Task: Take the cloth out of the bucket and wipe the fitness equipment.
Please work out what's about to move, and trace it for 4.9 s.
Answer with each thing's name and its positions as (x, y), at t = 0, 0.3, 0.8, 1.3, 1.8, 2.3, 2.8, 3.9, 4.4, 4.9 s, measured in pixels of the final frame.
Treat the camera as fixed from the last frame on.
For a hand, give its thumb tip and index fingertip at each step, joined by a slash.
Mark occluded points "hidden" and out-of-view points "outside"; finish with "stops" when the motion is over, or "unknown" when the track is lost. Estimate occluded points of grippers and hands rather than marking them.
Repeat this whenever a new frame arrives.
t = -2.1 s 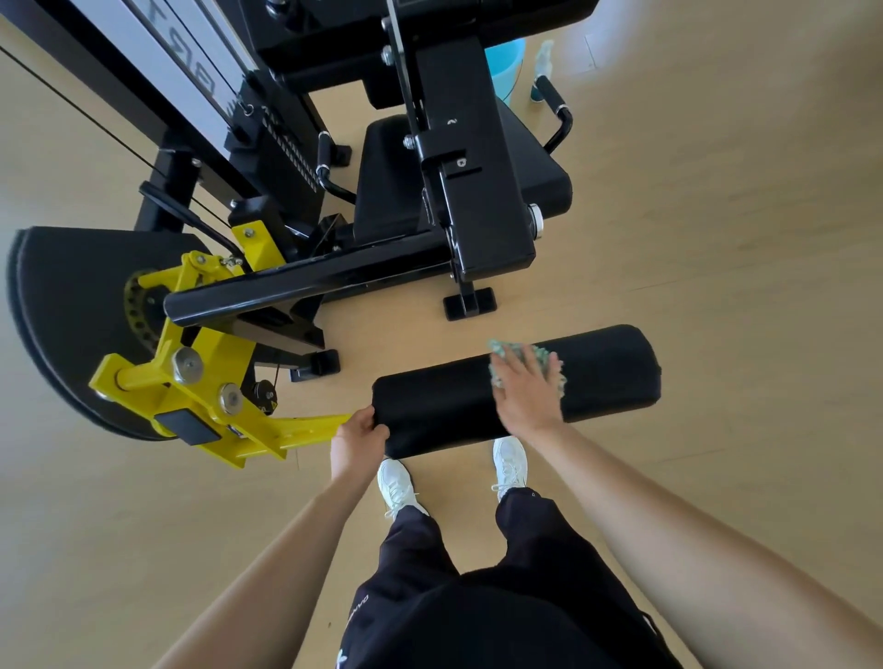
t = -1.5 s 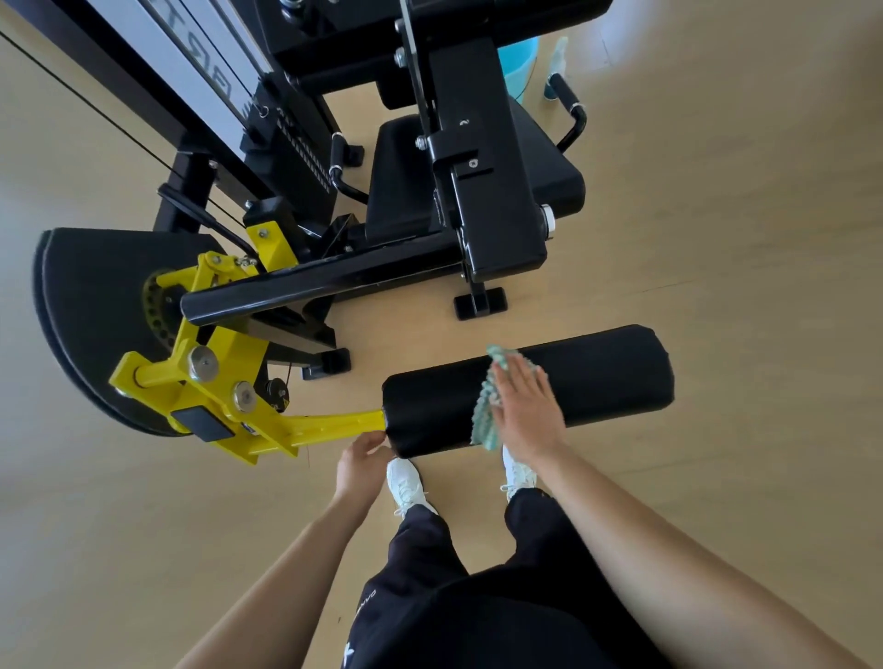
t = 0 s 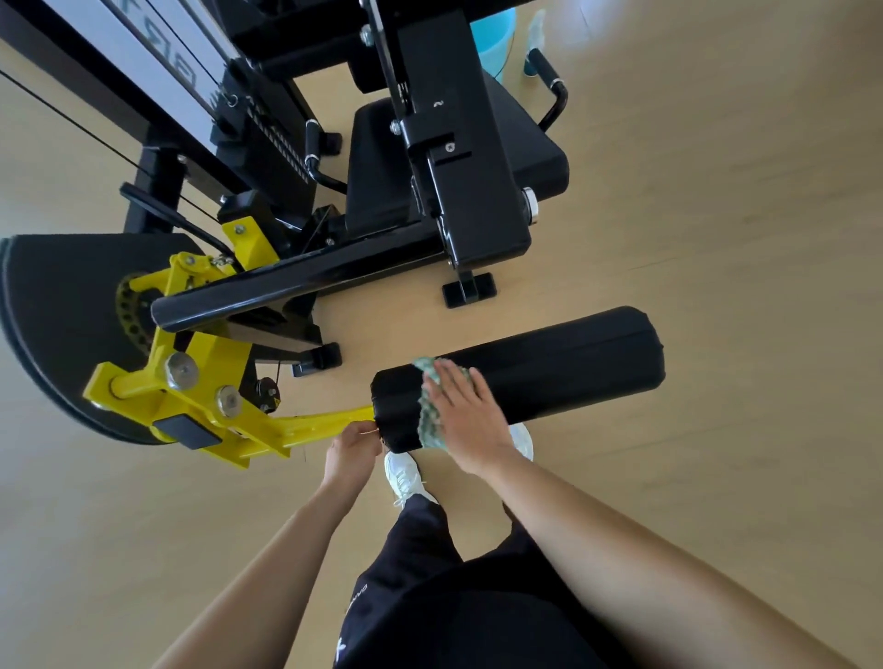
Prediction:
green textured cloth: (433, 401) (561, 369) (582, 354) (434, 400) (602, 347) (470, 375) (474, 387) (414, 402) (554, 357) (561, 359)
left hand: (380, 444)/(380, 431) (373, 399)/(368, 386) (402, 389)/(379, 384) (372, 445)/(380, 434) (393, 375)/(382, 390) (374, 420)/(380, 397) (367, 419)/(371, 412) (372, 459)/(382, 437) (386, 383)/(373, 381) (395, 411)/(377, 404)
right hand: (440, 414)/(430, 370) (569, 366)/(593, 336) (542, 347)/(558, 321) (414, 422)/(395, 382) (610, 342)/(653, 322) (437, 380)/(439, 351) (487, 383)/(497, 340) (393, 412)/(387, 373) (560, 347)/(572, 318) (514, 351)/(519, 333)

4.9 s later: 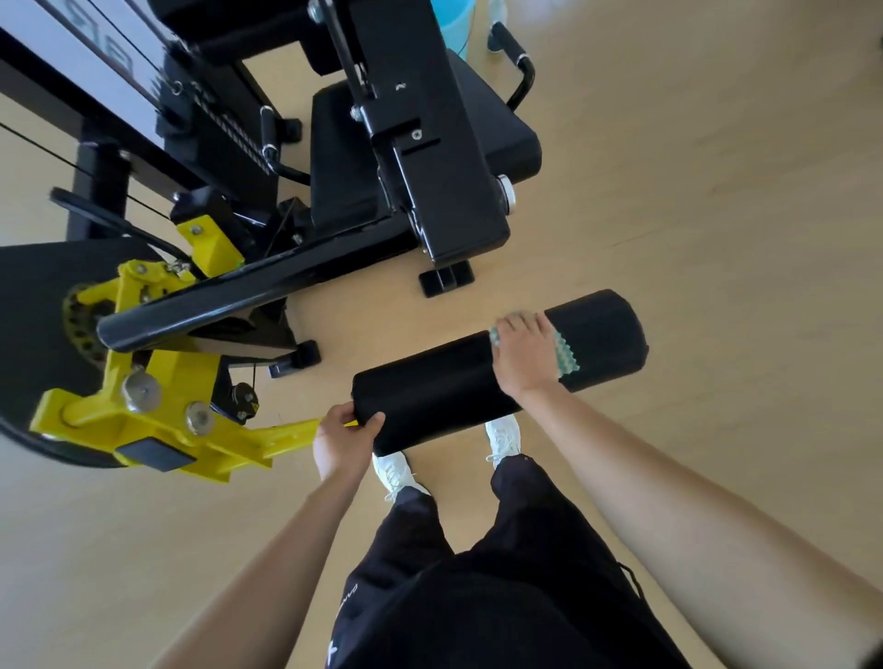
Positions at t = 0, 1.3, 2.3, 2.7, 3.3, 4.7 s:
green textured cloth: (544, 348) (600, 323) (485, 373) (586, 334) (470, 416) outside
black padded roller: (497, 371) (497, 376) (490, 373) (499, 375) (486, 386) (686, 347)
left hand: (377, 414)/(359, 408) (378, 397)/(355, 390) (359, 421)/(347, 404) (399, 391)/(365, 372) (397, 422)/(365, 388) (881, 248)/(870, 261)
right hand: (496, 343)/(500, 324) (575, 315)/(576, 304) (483, 387)/(479, 336) (593, 319)/(591, 304) (471, 428)/(459, 402) outside

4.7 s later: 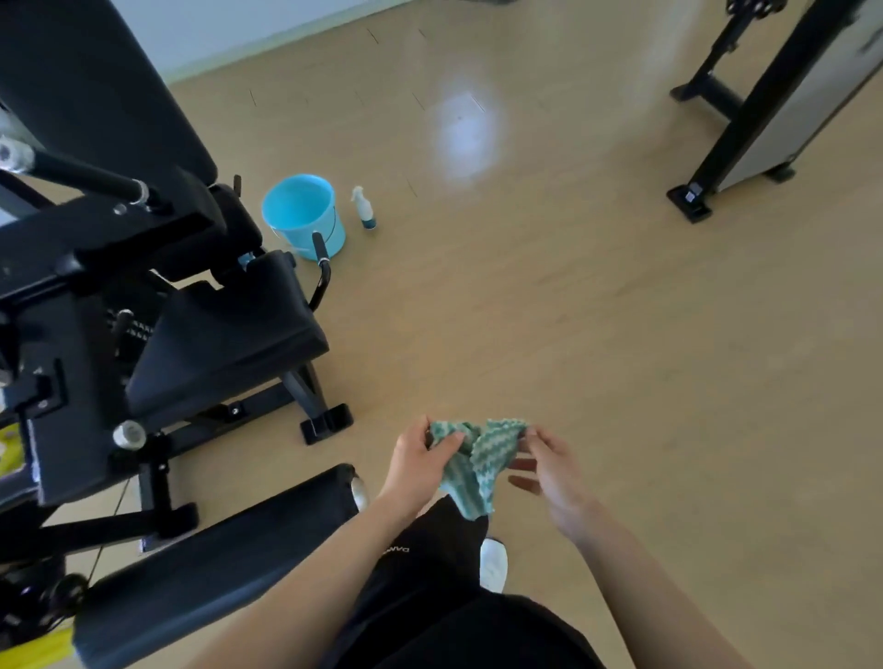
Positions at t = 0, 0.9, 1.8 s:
green textured cloth: (476, 459) (453, 197) (301, 95)
left hand: (456, 437)/(441, 451) (427, 193)/(425, 201) (281, 108)/(282, 109)
right hand: (526, 432)/(508, 439) (471, 184)/(471, 181) (317, 81)/(318, 81)

